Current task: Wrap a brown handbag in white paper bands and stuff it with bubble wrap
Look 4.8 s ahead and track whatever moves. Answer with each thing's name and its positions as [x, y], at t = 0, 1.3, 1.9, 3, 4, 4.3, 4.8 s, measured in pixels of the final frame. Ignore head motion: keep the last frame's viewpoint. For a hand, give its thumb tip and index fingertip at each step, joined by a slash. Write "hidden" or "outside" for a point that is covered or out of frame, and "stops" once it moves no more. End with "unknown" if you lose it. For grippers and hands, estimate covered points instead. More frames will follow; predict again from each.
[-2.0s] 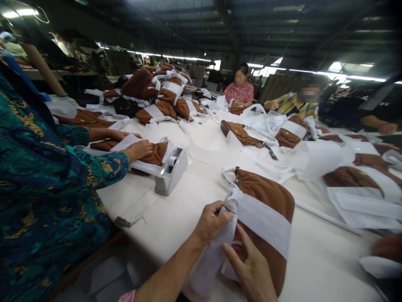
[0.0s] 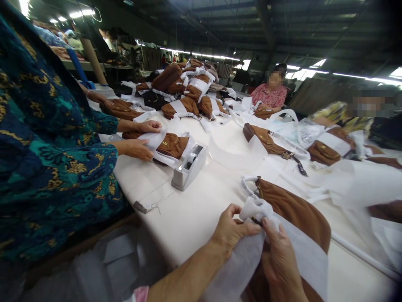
white paper strip: [258, 214] [254, 215] [253, 215] [253, 219] [250, 218] [249, 218] [255, 224]
left hand: [263, 230]/[246, 216] [256, 224]/[252, 211] [267, 231]/[268, 220] [250, 234]/[254, 223] [249, 232]/[251, 219] [242, 231]/[249, 229] [249, 235]/[249, 226]
right hand: [265, 219]/[264, 213] [273, 236]/[269, 217] [265, 231]/[261, 223] [260, 224]/[264, 210] [259, 236]/[261, 237] [254, 237]/[255, 237] [272, 234]/[281, 227]

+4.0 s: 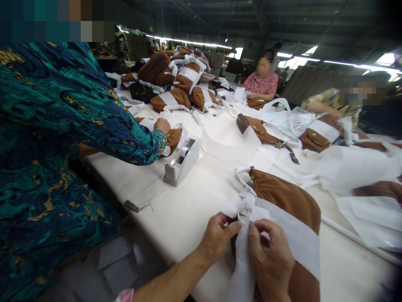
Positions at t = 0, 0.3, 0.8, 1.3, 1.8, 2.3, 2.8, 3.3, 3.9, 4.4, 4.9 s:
brown handbag with white paper band: [283, 231] [283, 233] [285, 235] [284, 236] [282, 235] [276, 230] [277, 226] [277, 226] [277, 223] [275, 224] [277, 229]
white paper strip: [244, 210] [242, 210] [249, 215] [245, 214] [241, 216] [237, 213] [238, 215] [236, 215] [232, 216] [230, 213] [232, 208]
left hand: [242, 225]/[245, 211] [236, 224]/[243, 221] [242, 228]/[243, 218] [244, 226]/[245, 214] [247, 231]/[248, 217] [244, 227]/[246, 220] [245, 239]/[242, 227] [242, 231]/[240, 231] [239, 230]/[235, 232] [239, 227]/[237, 229] [239, 223]/[239, 220]
right hand: [253, 227]/[255, 228] [248, 229]/[249, 228] [266, 224]/[274, 216] [257, 221]/[253, 219] [254, 229]/[260, 217] [248, 233]/[245, 224] [240, 225]/[246, 222] [244, 228]/[239, 230] [242, 224]/[240, 231] [241, 220]/[232, 220] [247, 227]/[239, 217]

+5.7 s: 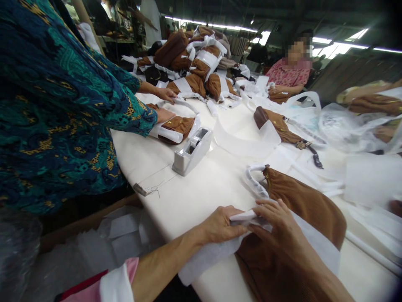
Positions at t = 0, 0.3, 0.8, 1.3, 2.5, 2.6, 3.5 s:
brown handbag with white paper band: [294, 237] [293, 235] [293, 233] [299, 242] [303, 241] [303, 242] [298, 238]
white paper strip: [246, 216] [244, 210] [243, 212] [249, 206] [255, 214] [255, 213] [245, 210]
left hand: [251, 232]/[249, 229] [251, 227]/[248, 215] [248, 220]/[248, 216] [244, 216]/[248, 218] [243, 225]/[250, 207] [244, 225]/[251, 208] [240, 212]/[241, 201]
right hand: [253, 223]/[251, 216] [250, 218]/[254, 219] [249, 215]/[251, 215] [258, 214]/[257, 211] [250, 209]/[252, 215] [253, 210]/[257, 216] [250, 211]/[256, 214]

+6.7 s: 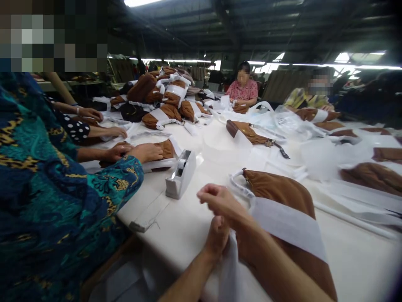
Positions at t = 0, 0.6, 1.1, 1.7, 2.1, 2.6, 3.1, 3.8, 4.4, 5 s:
brown handbag with white paper band: [281, 228] [275, 221] [274, 223] [281, 229] [280, 225] [281, 224] [276, 219] [275, 224] [279, 231] [280, 228]
white paper strip: hidden [229, 212] [231, 213] [231, 213] [229, 214] [230, 215] [244, 224] [236, 214] [232, 212] [232, 216]
left hand: [233, 216]/[233, 217] [233, 217]/[235, 217] [234, 219]/[236, 219] [231, 215]/[232, 219] [229, 214]/[233, 219] [230, 213]/[235, 210] [245, 238]/[232, 206] [233, 221]/[236, 225] [231, 218]/[233, 222] [234, 224]/[234, 225]
right hand: [198, 199]/[202, 202] [233, 221]/[243, 223] [231, 215]/[244, 219] [242, 219]/[238, 216] [234, 213]/[234, 212] [235, 214]/[239, 219] [246, 232]/[237, 225] [233, 208]/[235, 215] [232, 223]/[237, 222] [236, 223]/[236, 222]

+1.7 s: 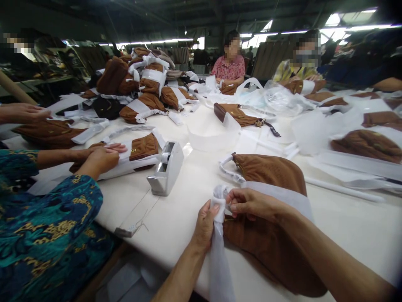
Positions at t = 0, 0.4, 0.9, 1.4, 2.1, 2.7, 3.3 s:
brown handbag with white paper band: [271, 214] [270, 209] [271, 208] [265, 204] [265, 210] [270, 215] [270, 213]
white paper strip: [219, 203] [218, 204] [219, 205] [233, 214] [225, 203] [220, 202] [221, 206]
left hand: [219, 205]/[222, 209] [217, 204]/[223, 209] [217, 204]/[224, 199] [235, 228]/[221, 195] [221, 213]/[226, 214] [219, 209]/[224, 211] [223, 215]/[224, 214]
right hand: [230, 209]/[227, 205] [223, 202]/[223, 201] [224, 203]/[229, 207] [234, 223]/[225, 216] [220, 198]/[225, 204] [221, 214]/[227, 211] [225, 213]/[226, 211]

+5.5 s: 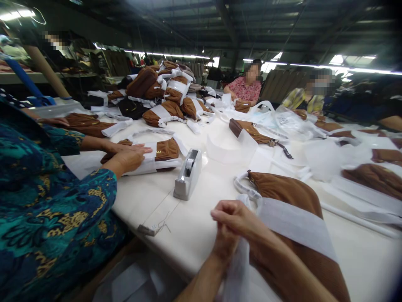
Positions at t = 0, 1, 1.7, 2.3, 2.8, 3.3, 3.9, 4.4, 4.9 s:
brown handbag with white paper band: hidden [294, 231] [297, 234] [302, 234] [305, 236] [305, 240] [304, 244] outside outside
white paper strip: hidden [244, 213] [247, 215] [251, 215] [249, 216] [246, 224] [232, 211] hidden hidden
right hand: [208, 215]/[214, 222] [247, 226]/[256, 229] [256, 226]/[254, 226] [246, 224]/[245, 226] [249, 222]/[248, 230] [288, 249]/[280, 230] [313, 208]/[318, 215] unknown

